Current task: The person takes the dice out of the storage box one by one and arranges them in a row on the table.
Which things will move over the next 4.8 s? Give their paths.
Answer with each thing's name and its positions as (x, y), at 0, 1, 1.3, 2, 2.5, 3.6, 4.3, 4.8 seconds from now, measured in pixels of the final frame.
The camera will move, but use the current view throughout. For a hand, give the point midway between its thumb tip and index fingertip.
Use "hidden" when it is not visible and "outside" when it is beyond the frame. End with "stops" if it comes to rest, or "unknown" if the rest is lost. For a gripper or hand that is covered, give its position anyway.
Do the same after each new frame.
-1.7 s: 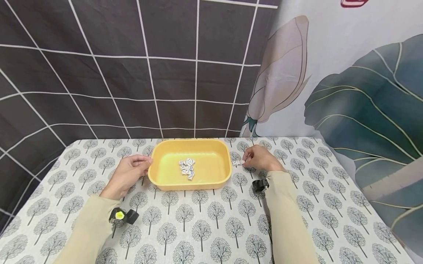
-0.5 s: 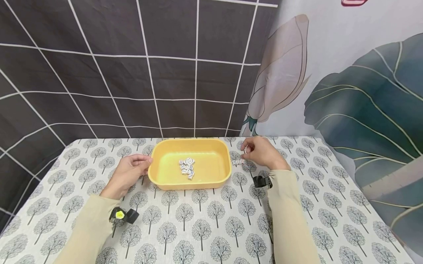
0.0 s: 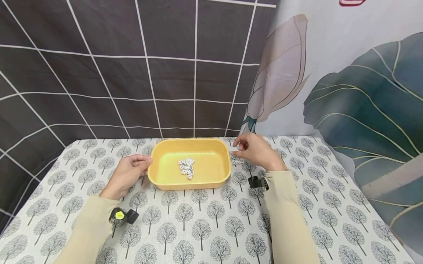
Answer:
small white die: (190, 177) (190, 177) (190, 177) (190, 177) hidden (199, 169) (200, 165) (203, 161)
right hand: (236, 152) (213, 161) (208, 164) (199, 174) (196, 179) (204, 173) (204, 170) (206, 165)

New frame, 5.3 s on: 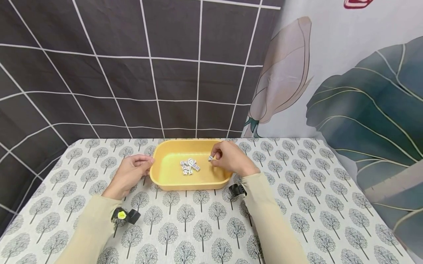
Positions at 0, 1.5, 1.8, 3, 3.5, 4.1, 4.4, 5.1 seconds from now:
small white die: (211, 158) (240, 151) (244, 151) (249, 160) stops
right hand: (214, 162) (244, 155) (248, 155) (253, 164) (251, 165) (251, 164) (250, 158) (238, 152)

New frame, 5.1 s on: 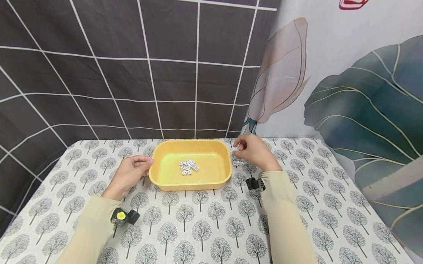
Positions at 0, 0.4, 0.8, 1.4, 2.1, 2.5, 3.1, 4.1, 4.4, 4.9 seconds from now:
small white die: (196, 169) (196, 169) (196, 169) (196, 169) (196, 169) (197, 168) (198, 167) (205, 160) (208, 159) (213, 156)
right hand: (237, 152) (226, 152) (218, 155) (206, 162) (200, 170) (200, 172) (203, 171) (208, 164) (211, 163) (217, 160)

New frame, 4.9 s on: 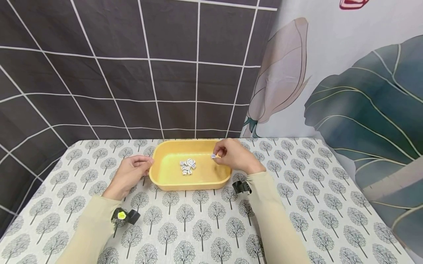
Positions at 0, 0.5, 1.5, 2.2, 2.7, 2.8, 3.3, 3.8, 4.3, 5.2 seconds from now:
small white die: (213, 156) (225, 152) (241, 150) (250, 155) (251, 159) stops
right hand: (217, 160) (229, 155) (246, 154) (254, 158) (254, 162) (254, 163) (255, 165) (254, 165) (252, 157) (239, 150)

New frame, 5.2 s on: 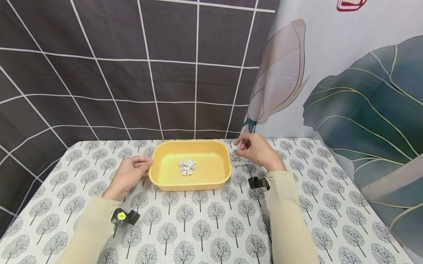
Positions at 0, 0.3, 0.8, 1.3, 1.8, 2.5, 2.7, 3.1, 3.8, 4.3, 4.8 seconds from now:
small white die: (193, 166) (193, 166) (193, 166) (193, 166) (193, 166) (193, 166) (193, 166) (193, 167) (194, 167) (198, 166) (202, 162)
right hand: (238, 150) (230, 150) (215, 154) (205, 160) (200, 167) (194, 172) (194, 173) (196, 172) (196, 171) (200, 170) (205, 167)

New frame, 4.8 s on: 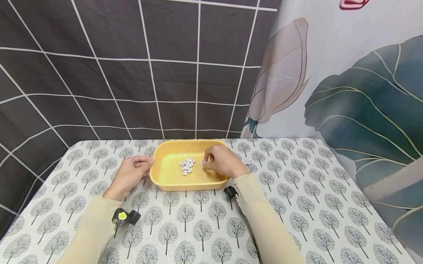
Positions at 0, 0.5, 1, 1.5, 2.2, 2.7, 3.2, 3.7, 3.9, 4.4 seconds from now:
small white die: (204, 162) (210, 156) (218, 153) (231, 150) (246, 150) (253, 151) (254, 156) (255, 160) stops
right hand: (206, 167) (213, 161) (221, 156) (234, 153) (249, 152) (257, 154) (258, 158) (259, 163) stops

